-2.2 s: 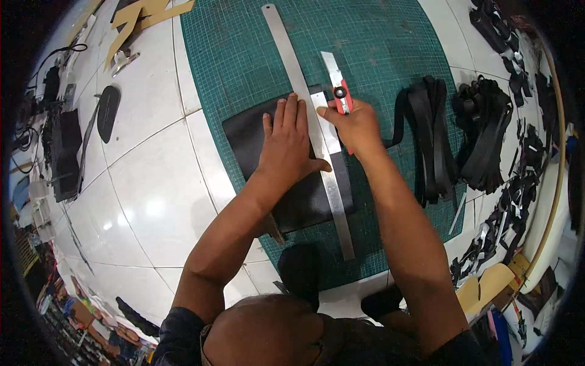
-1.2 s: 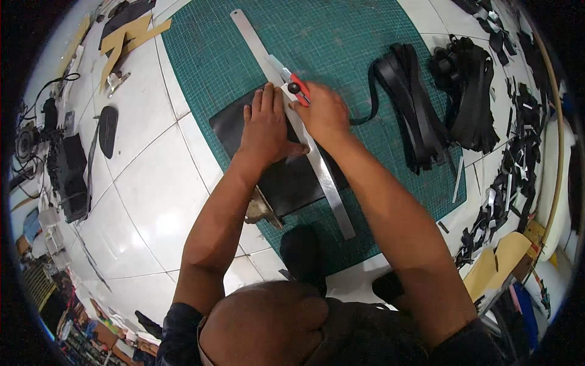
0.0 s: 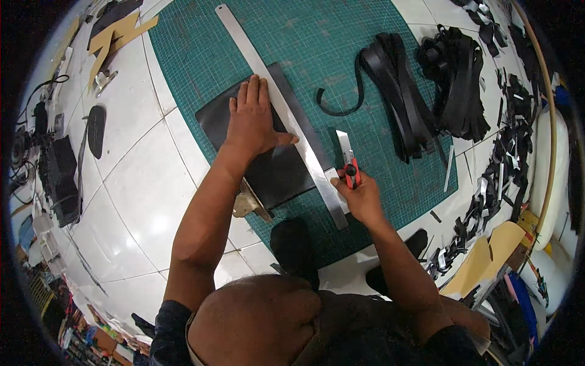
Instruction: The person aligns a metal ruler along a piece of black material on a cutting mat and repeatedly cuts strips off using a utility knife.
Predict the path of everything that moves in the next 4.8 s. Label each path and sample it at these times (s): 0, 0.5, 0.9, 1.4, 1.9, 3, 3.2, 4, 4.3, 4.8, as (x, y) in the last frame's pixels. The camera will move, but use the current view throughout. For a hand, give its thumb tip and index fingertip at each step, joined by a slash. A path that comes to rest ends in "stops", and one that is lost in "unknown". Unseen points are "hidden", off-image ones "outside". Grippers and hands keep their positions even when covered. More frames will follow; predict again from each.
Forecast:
red utility knife: (350, 167) (349, 168) (374, 170) (290, 91) (280, 90) (285, 86) (281, 89) (355, 197) (323, 119) (362, 113)
white rectangular template: (337, 190) (338, 191) (344, 201) stops
folded black strip: hidden hidden hidden hidden hidden hidden hidden (302, 125) (304, 118) (330, 104)
right hand: (333, 181)/(341, 177) (333, 182)/(340, 178) (354, 181)/(364, 178) (292, 108)/(302, 103) (290, 110)/(294, 99) (290, 108)/(299, 101) (288, 109)/(295, 100) (357, 218)/(366, 210) (310, 139)/(326, 129) (346, 135)/(364, 128)

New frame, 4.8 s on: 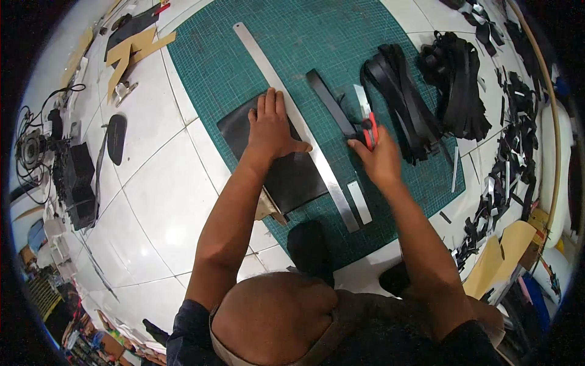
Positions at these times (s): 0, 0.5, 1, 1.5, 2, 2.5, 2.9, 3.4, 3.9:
long metal ruler: (300, 126) (299, 125) (288, 127) (292, 132) (291, 130) (291, 129) (290, 128) (290, 132) (291, 133)
red utility knife: (368, 121) (343, 203) (330, 207) (359, 192) (357, 154) (303, 83) (302, 93) (348, 175) (348, 177)
white rectangular template: (359, 202) (359, 202) (359, 202) (356, 185) (328, 168) (279, 105) (283, 112) (331, 189) (334, 192)
right hand: (355, 141)/(371, 134) (338, 217)/(351, 203) (330, 221)/(341, 212) (354, 203)/(365, 192) (334, 170)/(349, 159) (290, 108)/(307, 98) (295, 115)/(312, 105) (335, 194)/(349, 188) (334, 194)/(347, 188)

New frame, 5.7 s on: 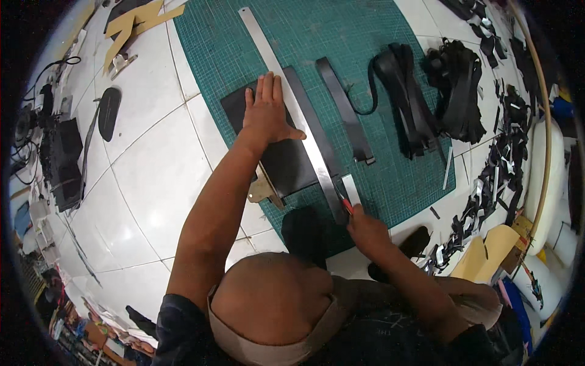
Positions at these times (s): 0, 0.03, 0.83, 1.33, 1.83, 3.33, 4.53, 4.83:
red utility knife: (346, 204) (348, 205) (290, 91) (330, 178) (367, 182) (326, 131) (340, 176) (322, 189)
folded black strip: hidden hidden hidden (310, 121) (312, 123) (341, 115) stops
left hand: (299, 137)/(273, 76) (300, 137)/(274, 76) (293, 138)/(270, 80) (297, 140)/(272, 77) (298, 106)/(273, 70) (270, 97)/(264, 77) (284, 116)/(266, 89) (277, 118)/(267, 88)
right hand: (349, 219)/(356, 212) (353, 224)/(359, 217) (291, 106)/(303, 101) (333, 197)/(341, 190) (362, 196)/(370, 192) (323, 144)/(329, 123) (332, 188)/(343, 173) (319, 200)/(328, 184)

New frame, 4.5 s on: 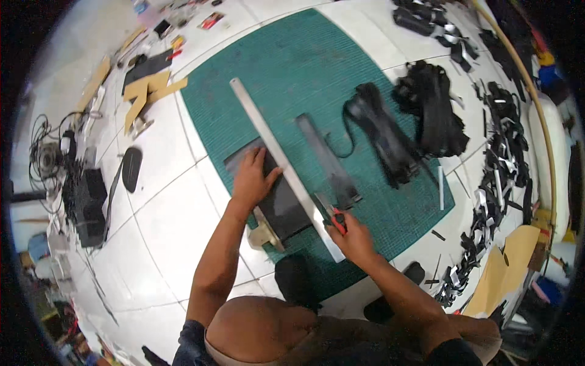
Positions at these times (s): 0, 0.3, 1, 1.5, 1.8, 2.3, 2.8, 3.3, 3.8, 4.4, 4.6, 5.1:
red utility knife: (335, 217) (321, 231) (330, 238) (351, 225) (335, 213) (337, 213) (330, 199) (287, 130) (293, 139) (327, 183) (291, 157) (274, 146)
white rectangular template: (329, 220) (329, 220) (329, 220) (323, 221) (310, 222) (316, 226) (307, 213) (272, 153) (281, 163) hidden hidden hidden
left hand: (279, 170)/(262, 148) (274, 172)/(262, 147) (278, 178)/(263, 146) (289, 185)/(264, 143) (289, 186)/(266, 142) unknown
right hand: (328, 228)/(338, 214) (320, 242)/(326, 226) (325, 247)/(332, 233) (342, 232)/(350, 227) (322, 225)/(334, 222) (322, 226)/(335, 223) (314, 212)/(325, 210) (277, 146)/(289, 143) (283, 155)/(295, 152) (324, 199)/(332, 194) (292, 171)/(300, 167) (280, 162)/(286, 153)

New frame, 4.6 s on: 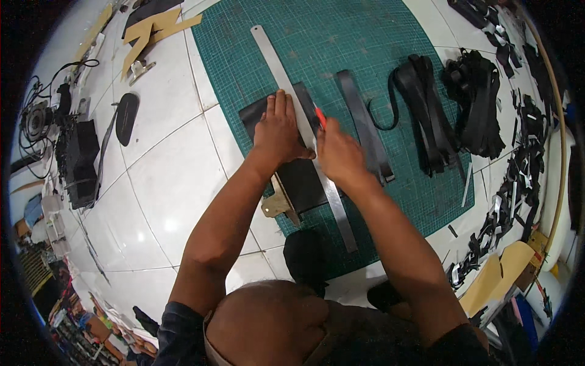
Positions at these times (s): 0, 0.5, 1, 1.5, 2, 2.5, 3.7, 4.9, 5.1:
red utility knife: (321, 117) (301, 100) (355, 230) (323, 115) (302, 101) (368, 241) (341, 218) (382, 217) (406, 209)
left hand: (307, 155)/(284, 96) (305, 153)/(286, 95) (310, 155)/(285, 93) (309, 156)/(287, 96) (308, 154)/(288, 92) (309, 156)/(286, 93) (288, 113)/(278, 95) (289, 124)/(280, 101) (291, 130)/(277, 101)
right hand: (320, 133)/(329, 130) (307, 121)/(314, 111) (356, 245)/(364, 238) (323, 135)/(333, 130) (310, 119)/(316, 112) (371, 255)/(378, 250) (334, 234)/(350, 219) (364, 223)/(378, 222) (392, 215)/(404, 216)

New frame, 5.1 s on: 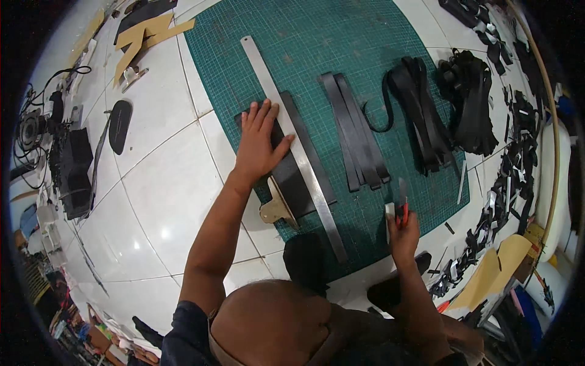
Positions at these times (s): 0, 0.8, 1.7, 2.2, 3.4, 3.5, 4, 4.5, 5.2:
long metal ruler: (300, 150) (297, 144) (296, 145) (297, 150) (295, 145) (290, 142) (298, 149) (292, 150) (294, 146)
red utility knife: (403, 210) (308, 86) (330, 144) (344, 184) (295, 114) (290, 114) (318, 171) (347, 232) (290, 111)
white rectangular template: (389, 218) (291, 119) (304, 165) (329, 205) (339, 238) stops
left hand: (287, 134)/(273, 106) (295, 161)/(277, 108) (294, 158)/(276, 107) (296, 160)/(272, 106) (293, 162)/(271, 104) (293, 163)/(271, 104) (298, 163)/(273, 104) (292, 164)/(265, 103) (296, 159)/(274, 102)
right hand: (389, 216)/(401, 216) (293, 110)/(310, 102) (315, 164)/(332, 156) (330, 199)/(344, 194) (299, 135)/(307, 128) (298, 135)/(305, 125) (322, 194)/(330, 178) (350, 249)/(358, 243) (293, 130)/(304, 122)

